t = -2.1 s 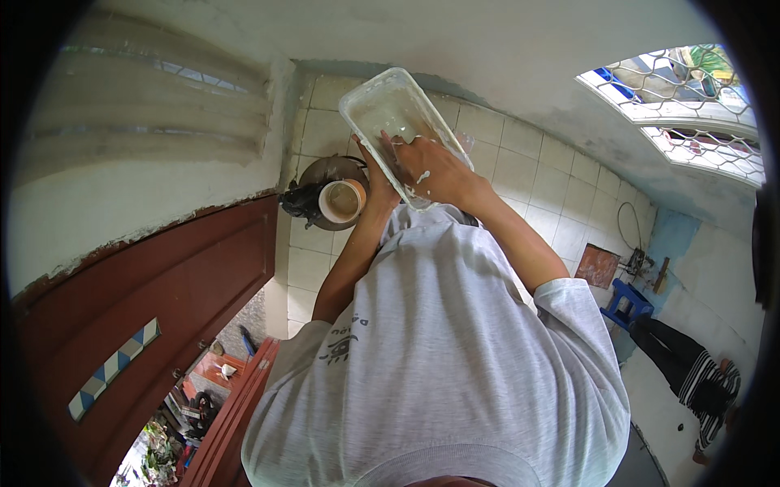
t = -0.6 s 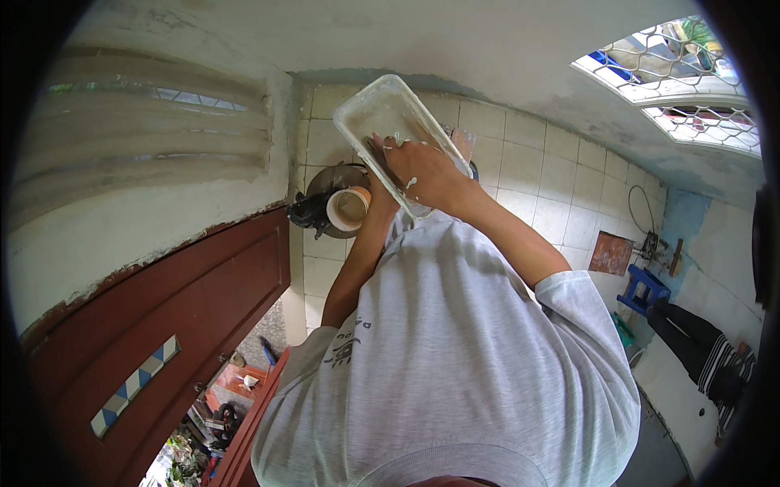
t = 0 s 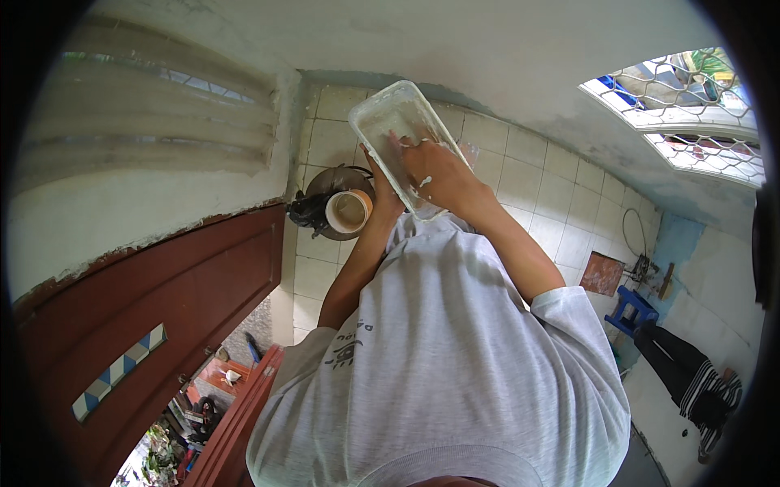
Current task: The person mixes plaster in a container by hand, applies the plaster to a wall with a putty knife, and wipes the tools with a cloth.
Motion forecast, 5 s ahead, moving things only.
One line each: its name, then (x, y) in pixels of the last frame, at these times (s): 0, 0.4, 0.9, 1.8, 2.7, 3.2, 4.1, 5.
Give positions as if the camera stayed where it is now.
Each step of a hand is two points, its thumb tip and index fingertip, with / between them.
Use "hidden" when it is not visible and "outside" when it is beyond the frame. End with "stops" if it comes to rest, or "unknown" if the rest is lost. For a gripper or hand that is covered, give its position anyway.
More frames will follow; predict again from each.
red plastic putty scraper: (400, 153) (392, 146) (399, 133) (399, 132) (412, 140) (395, 141) (399, 148) (395, 153)
right hand: (417, 171)/(412, 150) (408, 162)/(406, 151) (408, 151)/(411, 142) (409, 152)/(411, 140) (418, 155)/(422, 146) (413, 163)/(414, 153) (413, 171)/(412, 150) (407, 177)/(403, 163)

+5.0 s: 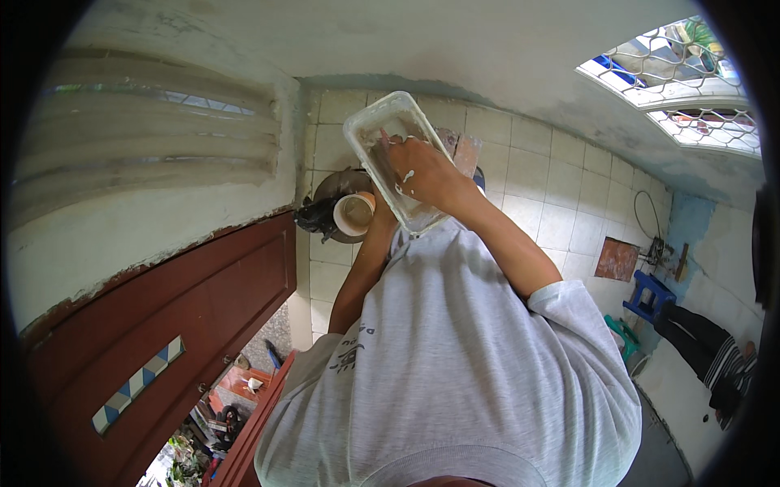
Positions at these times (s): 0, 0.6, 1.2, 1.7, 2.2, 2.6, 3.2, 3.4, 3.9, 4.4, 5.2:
white rectangular plastic container: (402, 159) (406, 158) (401, 158) (408, 150) (408, 142) (416, 140) (416, 141) (416, 141) (415, 141) (421, 143) (424, 143)
red plastic putty scraper: (389, 155) (390, 148) (396, 142) (411, 141) (409, 138) (406, 144) (408, 142) (411, 145) (415, 134) (422, 136) (423, 137)
left hand: (380, 151)/(396, 134) (376, 146)/(392, 126) (373, 145)/(394, 128) (361, 146)/(393, 127) (360, 146)/(393, 126) (361, 145)/(396, 126) (361, 144)/(394, 125) (361, 145)/(394, 126) (361, 147)/(395, 128) (363, 145)/(398, 131) (365, 142)/(399, 130)
right hand: (402, 177)/(397, 164) (403, 168)/(403, 151) (406, 166)/(406, 148) (417, 170)/(412, 154) (419, 161)/(415, 152) (420, 158)/(407, 134) (424, 160)/(422, 147) (424, 160)/(420, 145) (427, 154)/(421, 124) (422, 122)/(424, 114) (424, 130)/(424, 123)

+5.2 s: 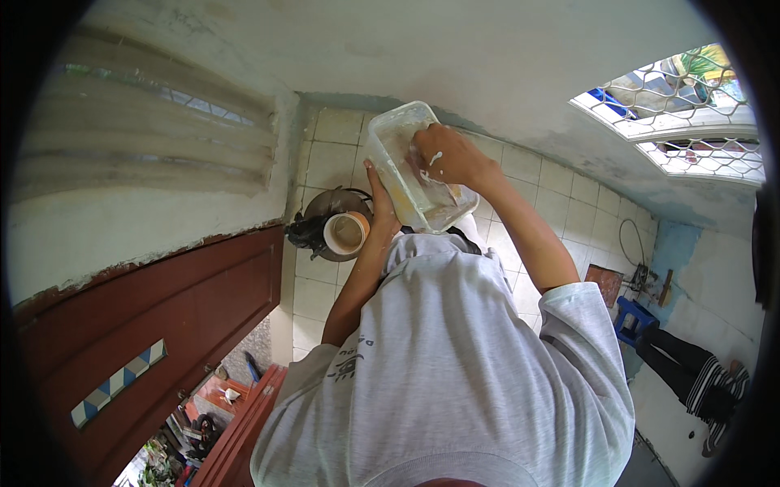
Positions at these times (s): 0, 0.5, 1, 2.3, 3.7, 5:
white rectangular plastic container: (420, 168) (425, 168) (444, 156) (510, 146) (508, 150) (496, 151)
red plastic putty scraper: (422, 163) (429, 161) (447, 146) (520, 143) (530, 143) (519, 136)
left hand: (365, 163)/(398, 154) (368, 161)/(400, 152) (386, 148)/(422, 139) (473, 145)/(490, 128) (470, 152)/(486, 133) (460, 162)/(473, 138)
right hand: (422, 156)/(424, 150) (431, 152)/(434, 145) (451, 139)/(454, 134) (533, 155)/(526, 143) (538, 146)/(534, 142) (534, 151)/(531, 147)

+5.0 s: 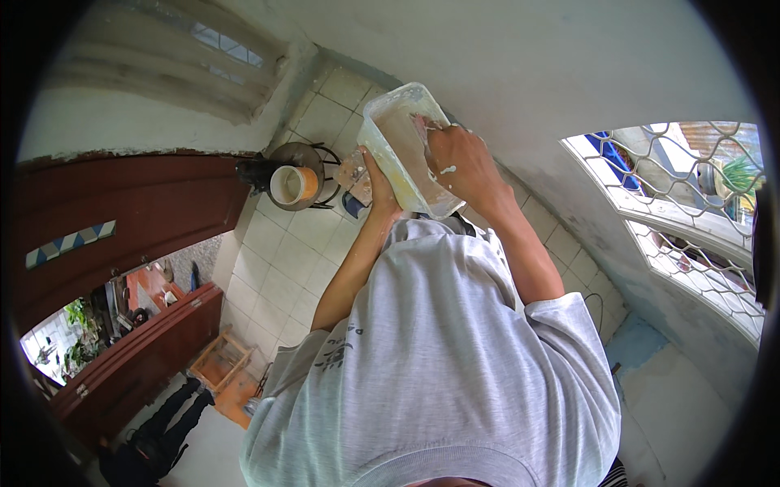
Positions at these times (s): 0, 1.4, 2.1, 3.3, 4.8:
white rectangular plastic container: (413, 151) (413, 154) (400, 159) (385, 162) (372, 151)
red plastic putty scraper: (425, 139) (413, 153) (401, 149) (393, 158) (381, 148)
left hand: (361, 148)/(399, 131) (361, 149)/(398, 133) (365, 152)/(400, 135) (373, 158)/(401, 140) (363, 149)/(391, 133)
right hand: (436, 160)/(438, 156) (418, 168)/(423, 162) (414, 180)/(413, 169) (410, 187)/(404, 160) (408, 171)/(408, 149)

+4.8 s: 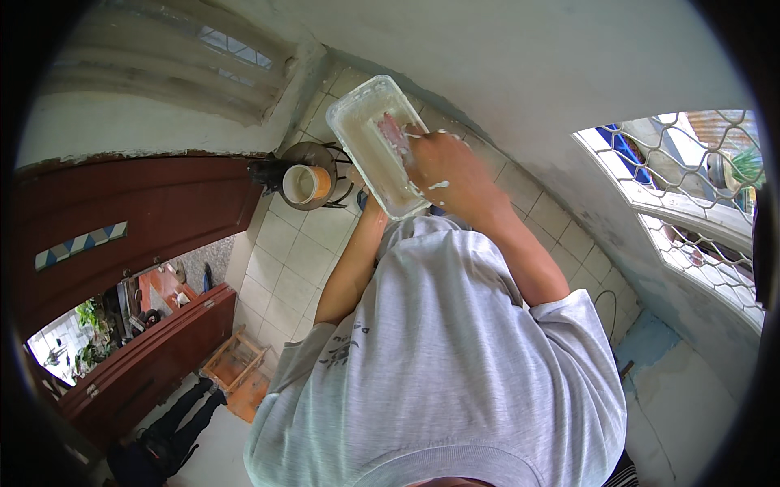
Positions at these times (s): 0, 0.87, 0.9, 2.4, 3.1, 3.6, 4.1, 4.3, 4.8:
white rectangular plastic container: (385, 146) (347, 133) (344, 132) (319, 156) (317, 142) (322, 141) (314, 148) (324, 160) (354, 159)
red plastic putty scraper: (395, 141) (334, 130) (330, 129) (286, 151) (303, 137) (298, 135) (286, 147) (297, 146) (368, 111)
left hand: (376, 144)/(403, 128) (297, 131)/(339, 115) (295, 130)/(337, 115) (275, 137)/(320, 133) (272, 131)/(322, 125) (272, 128)/(319, 122) (273, 131)/(317, 127) (283, 138)/(324, 136) (312, 129)/(349, 129)
right hand: (422, 164)/(421, 142) (347, 152)/(350, 139) (344, 154)/(347, 141) (310, 160)/(300, 144) (312, 145)/(313, 131) (322, 146)/(317, 125) (314, 164)/(305, 137) (316, 148)/(319, 134) (397, 92)/(395, 86)

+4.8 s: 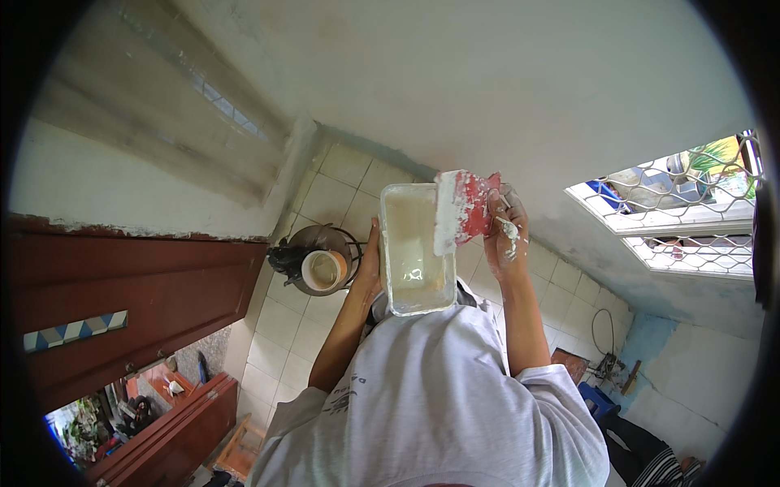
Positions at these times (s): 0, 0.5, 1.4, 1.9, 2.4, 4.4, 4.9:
white rectangular plastic container: (418, 248) (476, 224) (502, 244) (505, 246) (506, 251) hidden hidden
red plastic putty scraper: (464, 208) (520, 193) (536, 216) (539, 217) (539, 197) (510, 196) (510, 204)
left hand: (376, 220)/(405, 218) (442, 205)/(460, 208) (464, 211)/(478, 211) (466, 215)/(481, 214) (475, 217)/(485, 216) unknown
right hand: (494, 193)/(486, 186) (544, 165)/(537, 150) (550, 189)/(546, 183) (553, 191)/(550, 189) (558, 174)/(560, 169) (540, 222)/(529, 194) (531, 226)/(536, 190)

